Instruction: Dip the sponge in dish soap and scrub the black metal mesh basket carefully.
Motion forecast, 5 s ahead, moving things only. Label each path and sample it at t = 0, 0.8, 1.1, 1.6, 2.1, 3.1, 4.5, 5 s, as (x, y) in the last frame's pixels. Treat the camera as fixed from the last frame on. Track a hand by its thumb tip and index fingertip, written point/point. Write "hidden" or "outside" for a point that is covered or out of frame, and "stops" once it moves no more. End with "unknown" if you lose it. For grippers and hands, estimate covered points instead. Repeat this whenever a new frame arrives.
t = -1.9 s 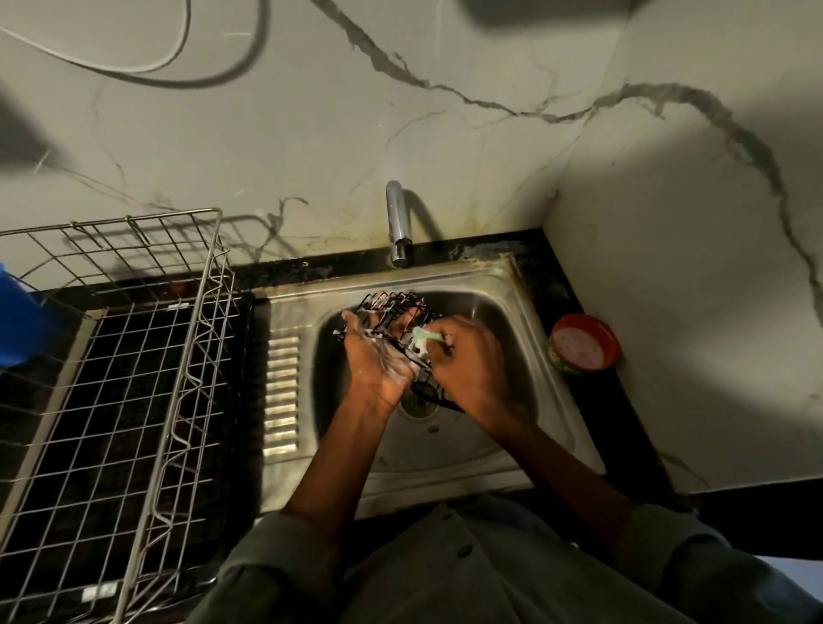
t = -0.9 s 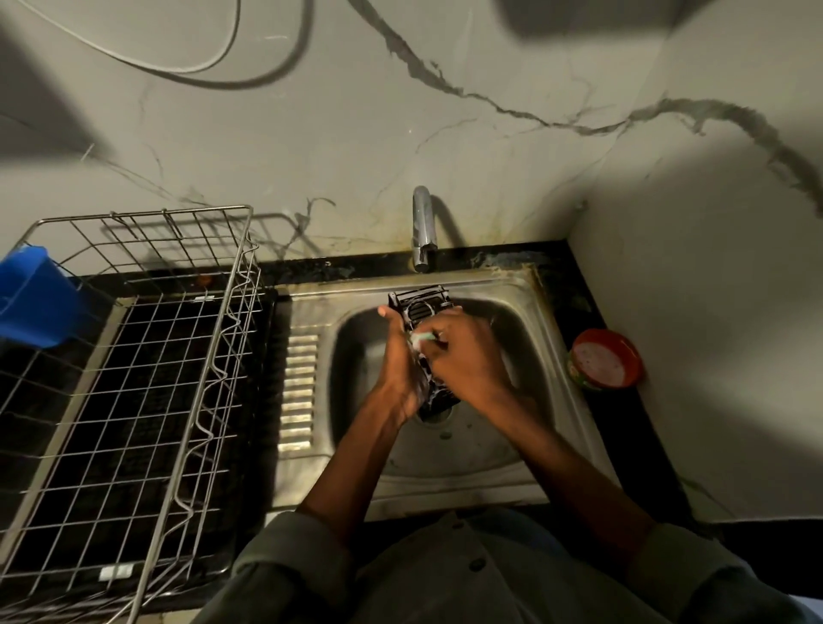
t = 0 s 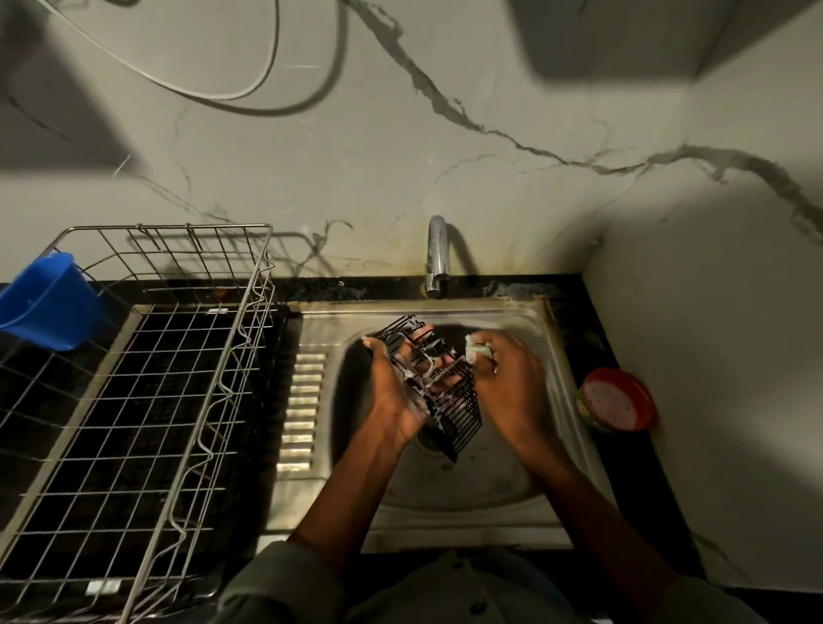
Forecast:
black wire mesh basket: (432, 382) (447, 393) (441, 389) (426, 378) (428, 386) (428, 388) (447, 398) (446, 395)
small green soapy sponge: (477, 351) (468, 342) (465, 340) (427, 356) (422, 364) (447, 401) (433, 340) (462, 371)
left hand: (368, 335)/(427, 334) (408, 336)/(457, 329) (388, 334)/(447, 325) (374, 320)/(430, 317) (378, 323)/(434, 325) (380, 321)/(426, 321) (391, 321)/(444, 328) (364, 333)/(425, 333)
right hand: (478, 357)/(473, 341) (474, 341)/(472, 335) (469, 339)/(468, 331) (433, 361)/(426, 343) (429, 370)/(417, 349) (449, 400)/(436, 385) (433, 328)/(429, 317) (467, 376)/(458, 354)

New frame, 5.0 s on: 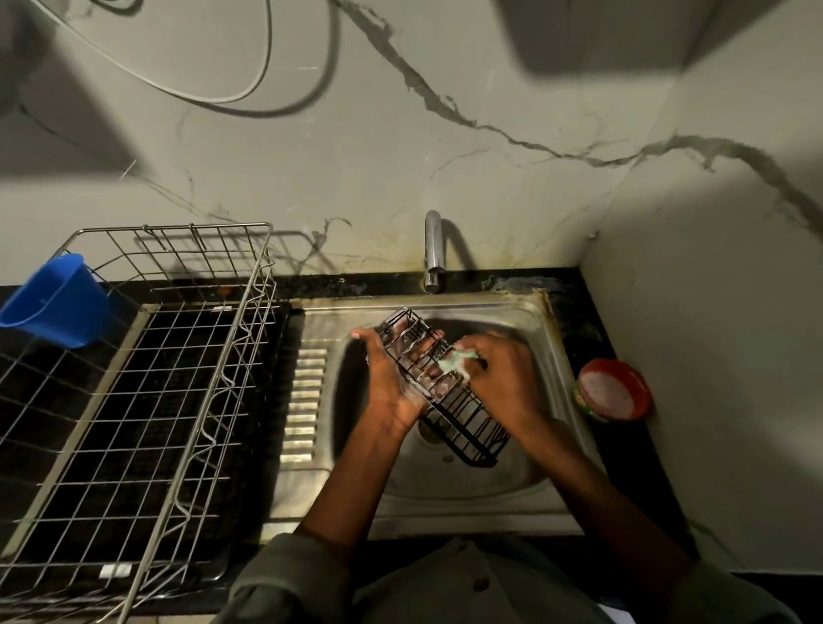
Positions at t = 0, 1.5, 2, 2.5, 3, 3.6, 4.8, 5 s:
black wire mesh basket: (441, 386) (445, 393) (445, 397) (455, 401) (445, 379) (448, 368) (423, 355) (421, 350)
small green soapy sponge: (457, 362) (480, 359) (445, 375) (473, 361) (462, 356) (473, 339) (438, 355) (439, 356)
left hand: (361, 326)/(420, 325) (365, 321)/(427, 320) (375, 316)/(438, 323) (382, 313)/(446, 328) (381, 304)/(432, 314) (401, 320)/(457, 327) (400, 328)/(435, 324) (401, 322)/(436, 320)
right hand: (461, 367)/(452, 346) (476, 367)/(467, 346) (446, 373)/(431, 355) (487, 361)/(469, 352) (468, 354)/(457, 347) (482, 339)/(470, 326) (440, 364)/(426, 335) (437, 373)/(421, 342)

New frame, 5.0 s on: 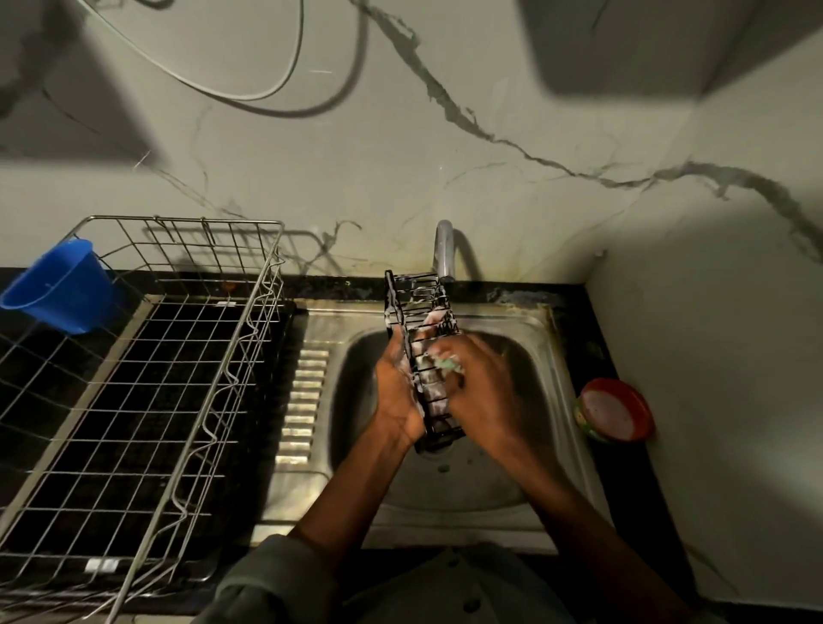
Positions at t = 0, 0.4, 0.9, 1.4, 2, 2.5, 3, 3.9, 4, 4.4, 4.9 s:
black wire mesh basket: (427, 358) (440, 364) (436, 362) (436, 368) (443, 375) (428, 373) (435, 379) (428, 380) (425, 379) (418, 376) (407, 382)
small green soapy sponge: (446, 365) (454, 345) (430, 370) (472, 371) (438, 353) (430, 398) (443, 366) (468, 380) (460, 385) (429, 412) (466, 389)
left hand: (409, 329)/(443, 328) (420, 332)/(461, 339) (426, 343)/(460, 351) (411, 338)/(449, 338) (431, 349)/(468, 355) (404, 332)/(442, 345) (393, 333)/(448, 346) (379, 342)/(431, 349) (380, 340)/(431, 347) (399, 346)/(441, 352) (366, 342)/(419, 342)
right hand: (443, 382)/(430, 350) (463, 347)/(452, 324) (438, 382)/(424, 360) (480, 375)/(469, 358) (440, 348)/(439, 334) (432, 405)/(424, 393) (457, 371)/(442, 363) (480, 384)/(461, 371) (468, 403)/(446, 380) (438, 418)/(419, 407) (464, 392)/(461, 370)

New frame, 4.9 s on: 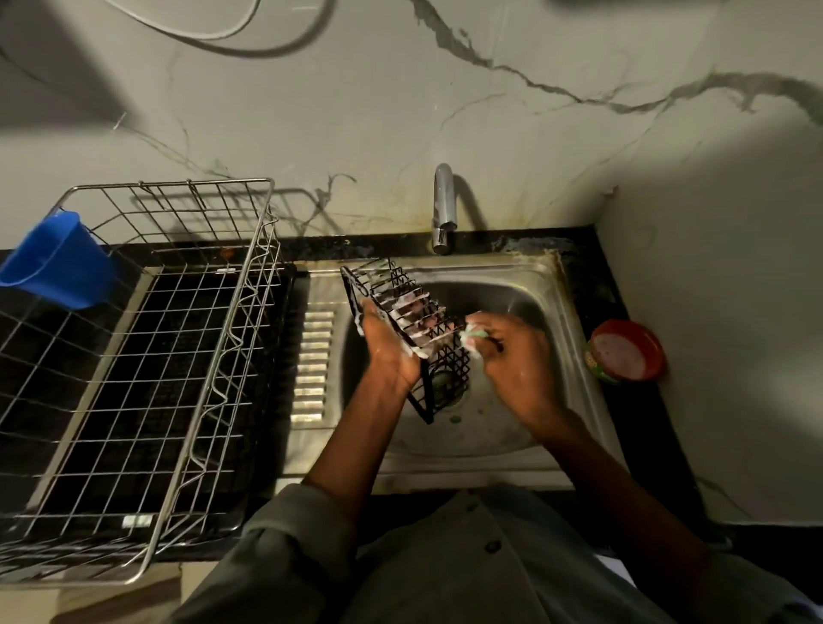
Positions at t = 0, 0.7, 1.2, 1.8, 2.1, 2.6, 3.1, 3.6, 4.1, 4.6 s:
black wire mesh basket: (414, 335) (452, 360) (451, 349) (447, 370) (444, 360) (436, 343) (446, 345) (452, 349) (451, 353) (445, 358)
small green soapy sponge: (473, 337) (490, 312) (443, 319) (423, 332) (420, 301) (432, 352) (459, 301) (454, 292) (461, 290) (423, 307)
left hand: (369, 297)/(423, 294) (403, 277)/(466, 307) (397, 293)/(472, 303) (379, 289)/(456, 310) (388, 286)/(462, 301) (370, 281)/(441, 298) (382, 275)/(460, 294) (386, 274)/(463, 294) (395, 274)/(469, 296) (384, 277)/(455, 298)
right hand: (472, 340)/(467, 319) (491, 307)/(485, 301) (460, 324)/(452, 309) (430, 341)/(419, 334) (425, 303)/(418, 291) (438, 354)/(425, 345) (463, 312)/(449, 292) (456, 287)/(452, 269) (466, 290)/(462, 274) (425, 312)/(416, 306)

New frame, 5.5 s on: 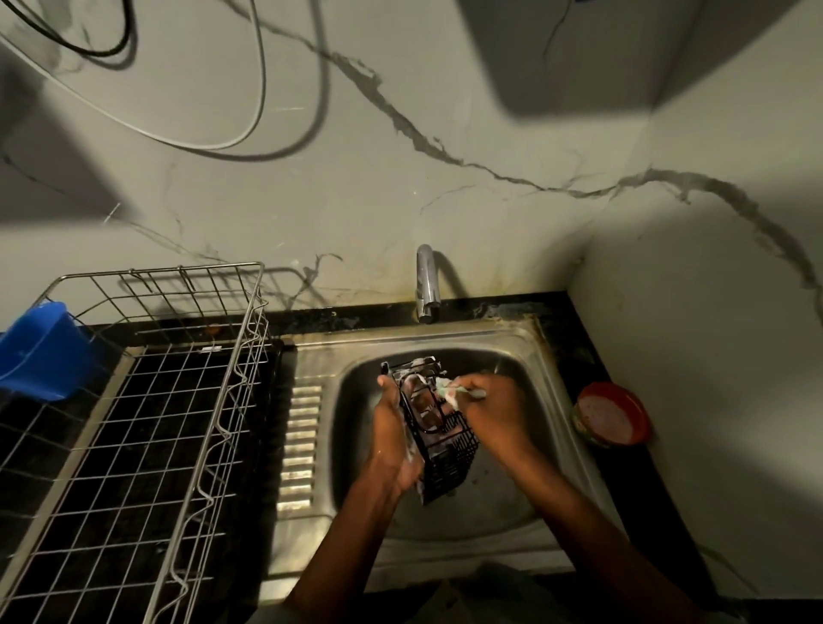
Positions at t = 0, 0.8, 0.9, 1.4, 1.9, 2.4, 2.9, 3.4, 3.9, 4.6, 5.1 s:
black wire mesh basket: (432, 425) (428, 416) (423, 416) (422, 422) (424, 426) (412, 403) (431, 411) (429, 415) (440, 419) (440, 435) (429, 415)
small green soapy sponge: (450, 391) (437, 365) (432, 363) (422, 388) (403, 366) (424, 413) (415, 368) (460, 382) (471, 373) (406, 380) (465, 375)
left hand: (380, 374)/(434, 381) (386, 369)/(433, 369) (382, 367)/(432, 366) (395, 375)/(438, 375) (402, 376)/(434, 368) (374, 360)/(398, 345) (417, 358)/(426, 346) (379, 367)/(408, 346) (380, 364)/(441, 356) (373, 368)/(427, 368) (381, 368)/(435, 365)
right hand: (454, 395)/(448, 387) (447, 367)/(439, 363) (440, 363)/(435, 356) (425, 390)/(414, 380) (406, 369)/(393, 356) (430, 418)/(414, 410) (415, 365)/(406, 356) (461, 379)/(457, 369) (476, 367)/(468, 354) (404, 376)/(395, 367) (476, 393)/(463, 370)

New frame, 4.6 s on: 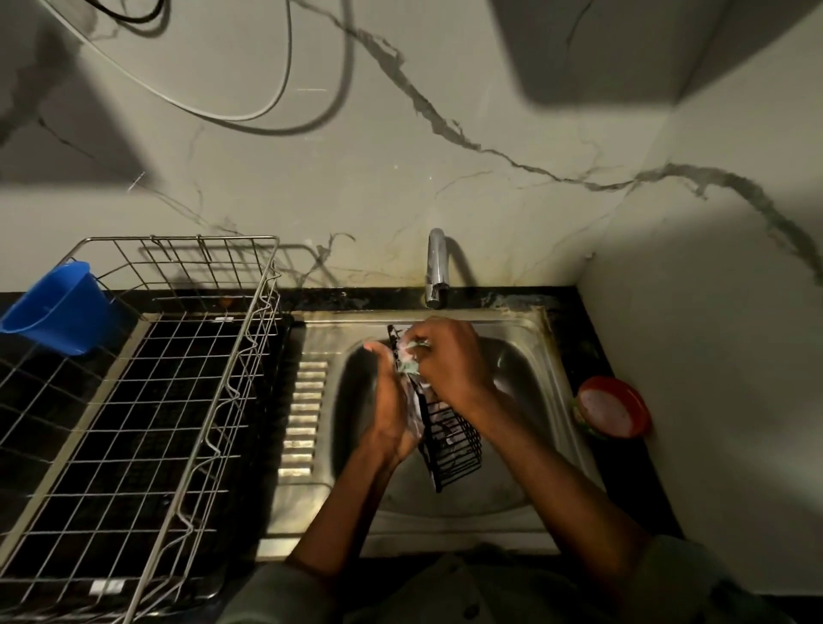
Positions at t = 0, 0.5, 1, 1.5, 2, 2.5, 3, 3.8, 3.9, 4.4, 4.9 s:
black wire mesh basket: (440, 412) (430, 392) (422, 391) (420, 402) (426, 400) (421, 389) (421, 385) (455, 417) (451, 415) (440, 413) (439, 405)
small green soapy sponge: (410, 356) (468, 356) (431, 373) (420, 388) (446, 370) (417, 401) (441, 379) (464, 362) (462, 362) (424, 363) (461, 328)
left hand: (379, 342)/(432, 347) (386, 344)/(439, 344) (387, 344)/(431, 345) (378, 352)/(412, 355) (376, 356)/(406, 346) (369, 359)/(396, 355) (368, 356)/(397, 348) (385, 347)/(441, 346) (390, 346)/(442, 345) (396, 340)/(442, 349) (391, 336)/(443, 340)
right hand: (408, 351)/(400, 342) (478, 374)/(466, 351) (440, 383)/(422, 368) (430, 387)/(416, 376) (456, 375)/(448, 361) (422, 405)/(407, 393) (445, 386)/(441, 377) (466, 357)/(462, 345) (466, 359)/(464, 348) (439, 386)/(424, 350) (467, 332)/(472, 316)

